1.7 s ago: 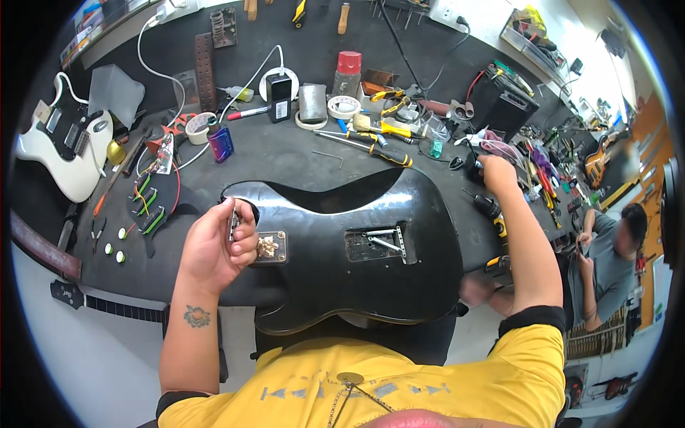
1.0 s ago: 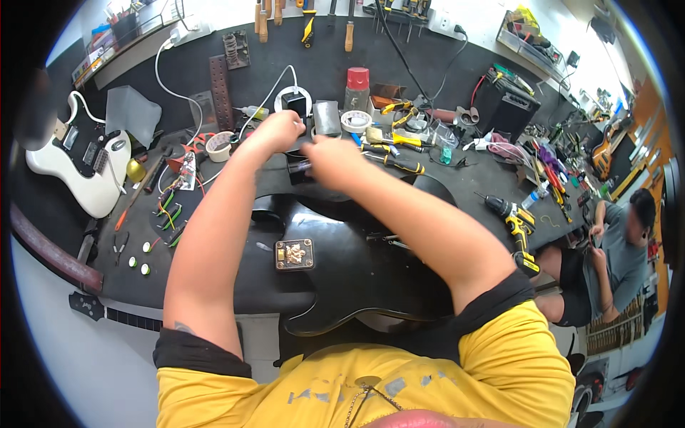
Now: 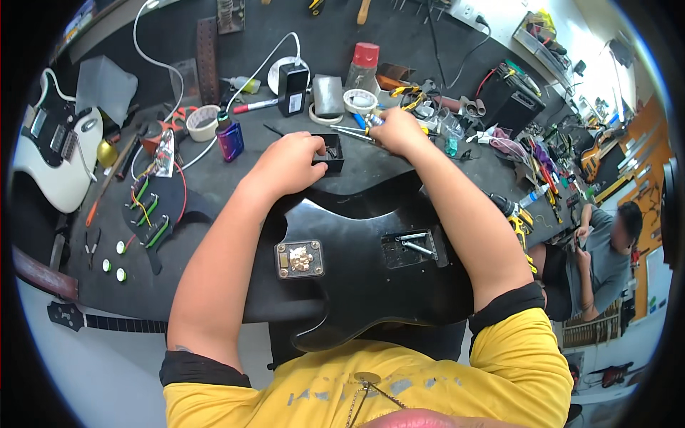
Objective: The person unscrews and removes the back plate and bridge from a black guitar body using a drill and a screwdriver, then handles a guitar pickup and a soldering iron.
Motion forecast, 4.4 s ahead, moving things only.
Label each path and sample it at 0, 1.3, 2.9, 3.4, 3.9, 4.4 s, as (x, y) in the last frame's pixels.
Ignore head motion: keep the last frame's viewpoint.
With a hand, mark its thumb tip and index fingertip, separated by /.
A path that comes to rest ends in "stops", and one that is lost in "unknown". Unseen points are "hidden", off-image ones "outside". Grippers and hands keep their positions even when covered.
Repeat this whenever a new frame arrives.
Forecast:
small black parts box: (324, 153) (309, 142) stops
blue-handled L-shaped tool: (376, 120) (505, 207) (459, 206) (472, 201) (497, 216) (511, 203)
left hand: (314, 162)/(317, 155) (406, 252)/(408, 243) (412, 254)/(415, 248) (406, 260)/(411, 254) (415, 257)/(420, 250) (416, 250)/(419, 245)
right hand: (374, 132)/(382, 128) (532, 178)/(506, 213) (456, 204)/(435, 222) (469, 196)/(441, 217) (537, 169)/(494, 199) (521, 184)/(486, 207)

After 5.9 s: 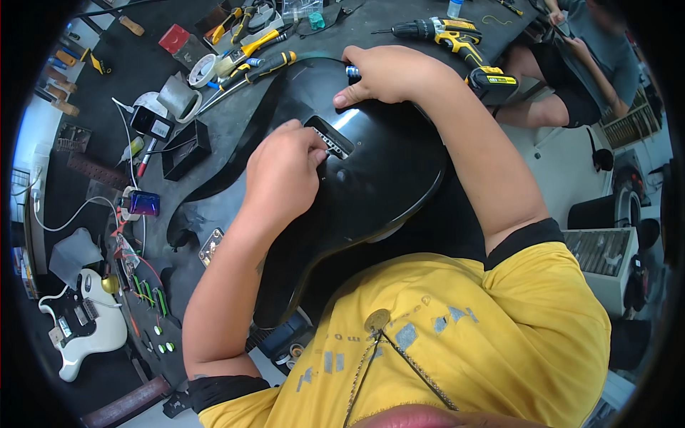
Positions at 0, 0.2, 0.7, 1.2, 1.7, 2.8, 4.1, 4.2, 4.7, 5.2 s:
black and sunburst guitar body: (318, 177) (319, 176) (302, 194) stops
blue-handled L-shaped tool: (354, 73) (358, 72) (319, 34) (291, 95) (290, 114) (277, 112) (262, 94) (260, 84) (265, 110) (256, 96)
left hand: (317, 152)/(316, 148) (319, 154)/(318, 149) (312, 166)/(316, 152) (313, 175)/(318, 157) (316, 173)/(316, 160) (314, 173)/(321, 161) (301, 187)/(313, 173) stops
right hand: (336, 106)/(353, 61) (339, 107)/(356, 62) (283, 66)/(313, 56) (272, 73)/(293, 111) (263, 102)/(297, 135) (237, 126)/(286, 142) (221, 101)/(276, 128) (223, 93)/(276, 123) (225, 126)/(273, 144) (217, 105)/(270, 132)

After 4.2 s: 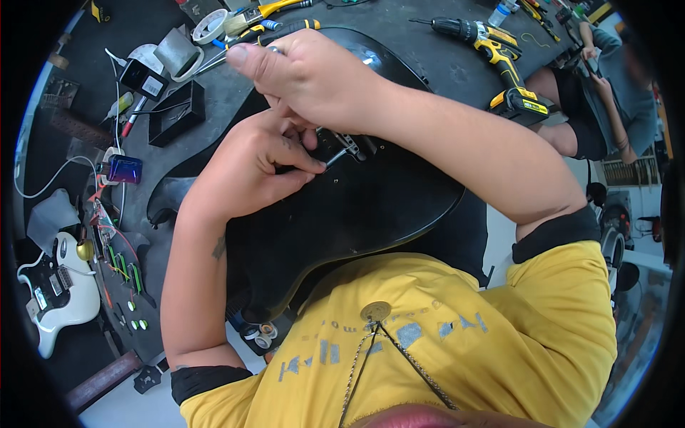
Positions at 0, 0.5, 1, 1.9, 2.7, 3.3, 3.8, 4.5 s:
blue-handled L-shaped tool: (276, 56) (279, 91) (270, 70) (310, 21) (377, 3) (315, 35) (356, 84) (340, 97)
yellow and black screwdriver: (263, 40) (263, 40) (263, 40) (263, 40) (154, 43) (224, 201) (232, 206) (236, 209)
left hand: (303, 177)/(321, 164) (301, 183)/(315, 170) (302, 181)/(316, 166) (233, 63)/(237, 64) (173, 44)/(160, 29) (192, 222)/(179, 202) (204, 225)/(192, 213) (210, 232)/(194, 221)
right hand: (229, 61)/(287, 105) (227, 107)/(282, 132) (219, 76)/(278, 115) outside/(316, 63) outside (260, 4)/(317, 75) (306, 97)/(340, 129) (304, 87)/(335, 128)

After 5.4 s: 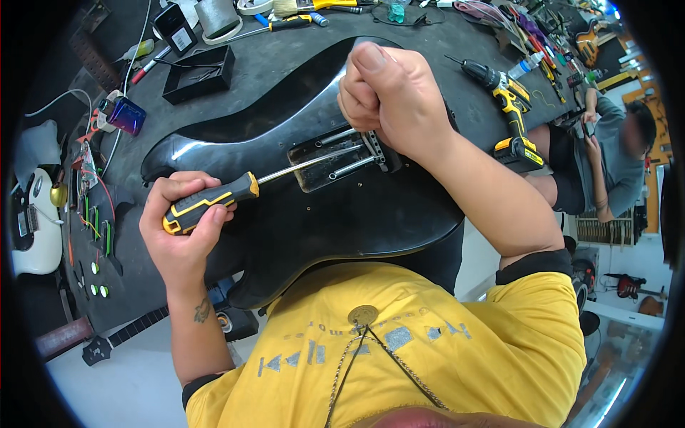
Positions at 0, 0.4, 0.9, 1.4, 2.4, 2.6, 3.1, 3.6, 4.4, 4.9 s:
black and sunburst guitar body: (308, 182) (308, 182) (308, 182) (308, 182) (308, 182) (308, 182) (308, 182) (308, 182) (308, 182) (326, 149)
blue-handled L-shaped tool: (375, 86) (378, 81) (381, 85) (378, 86) (363, 92) (363, 92) (365, 91) (351, 100) (490, 85) (490, 85)
yellow and black screwdriver: (248, 186) (249, 186) (250, 194) (251, 197) (249, 187) (248, 185) (250, 186) (240, 194) (298, 68) hidden
left hand: (216, 204)/(200, 186) (217, 204)/(200, 185) (227, 223)/(210, 201) (245, 216)/(235, 196) (241, 202)/(231, 182) (238, 200)/(230, 178) (238, 202)/(231, 178) (228, 214)/(217, 187) (310, 244)/(300, 166) (322, 245)/(350, 162)
right hand: (364, 44)/(377, 103) (371, 29)/(378, 93) (376, 33)/(376, 97) (371, 34)/(386, 100) (342, 18)/(370, 81) (338, 16)/(361, 81) (335, 24)/(369, 89) (317, 93)/(341, 126) (468, 145)/(461, 154) (479, 149)/(448, 155)

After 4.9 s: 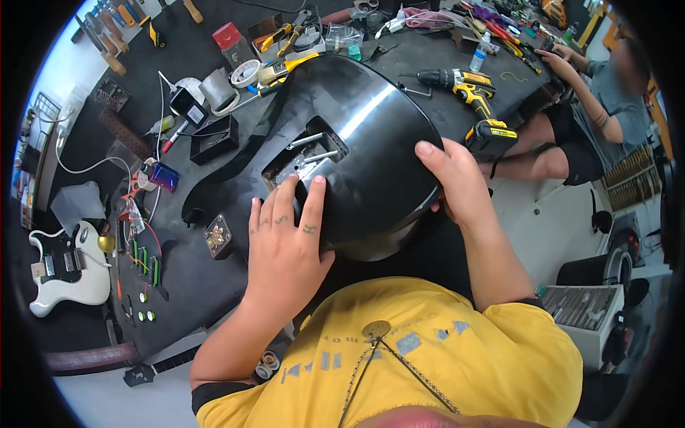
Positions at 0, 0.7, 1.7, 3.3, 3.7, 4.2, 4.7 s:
black and sunburst guitar body: (312, 177) (303, 145) (302, 158) (311, 162) (311, 166) (306, 170) (304, 169)
metal tremolo bridge with springs: (327, 146) (312, 121) (320, 131) (323, 134) (324, 145) (318, 144) (315, 145)
left hand: (322, 251)/(319, 178) (318, 235)/(292, 176) (315, 243)/(293, 194) (293, 168)/(302, 145) (293, 166)/(308, 148) (288, 164)/(301, 152) (288, 166)/(300, 155)
right hand: (422, 141)/(411, 157) (329, 168)/(320, 138) (353, 150)/(347, 126) (355, 155)/(353, 139) (350, 159)/(346, 141) (347, 164)/(340, 144) (360, 177)/(353, 153)

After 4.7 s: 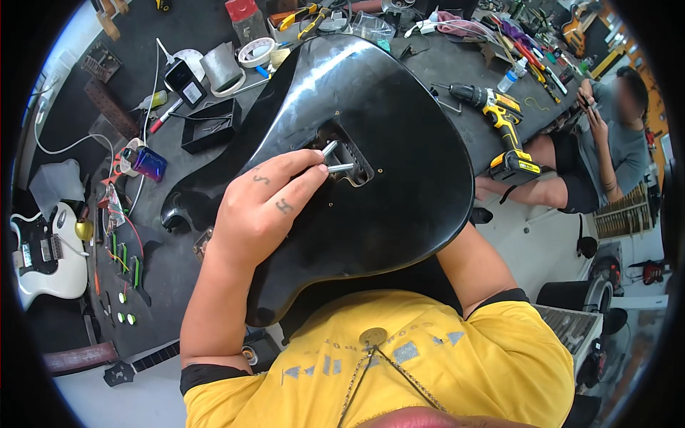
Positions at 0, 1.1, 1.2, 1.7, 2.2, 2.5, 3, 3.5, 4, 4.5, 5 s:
black and sunburst guitar body: (321, 180) (311, 175) (313, 169) (282, 94) (282, 80) (258, 116) (314, 215) (329, 187) (309, 208) stops
metal tremolo bridge with springs: (344, 158) (338, 155) (356, 153) (472, 147) (459, 151) (457, 142) (458, 64) (449, 64) (275, 103) (222, 102) (229, 117)
left hand: (306, 178)/(324, 168) (300, 282)/(315, 201) (285, 267)/(301, 195) (177, 198)/(199, 106) (185, 111)/(170, 58) (134, 100)/(116, 49) (256, 183)/(261, 157) (300, 152)/(294, 117) (286, 129)/(267, 83) (220, 103)/(235, 98) (216, 93)/(241, 115)
right hand: (377, 192)/(372, 164) (361, 182)/(355, 154) (368, 169)/(365, 142) (475, 169)/(472, 134) (456, 164)/(459, 143) (450, 155)/(455, 134) (448, 76)/(457, 58) (439, 76)/(448, 60) (258, 82)/(280, 84) (248, 84)/(260, 81) (246, 98)/(240, 89)

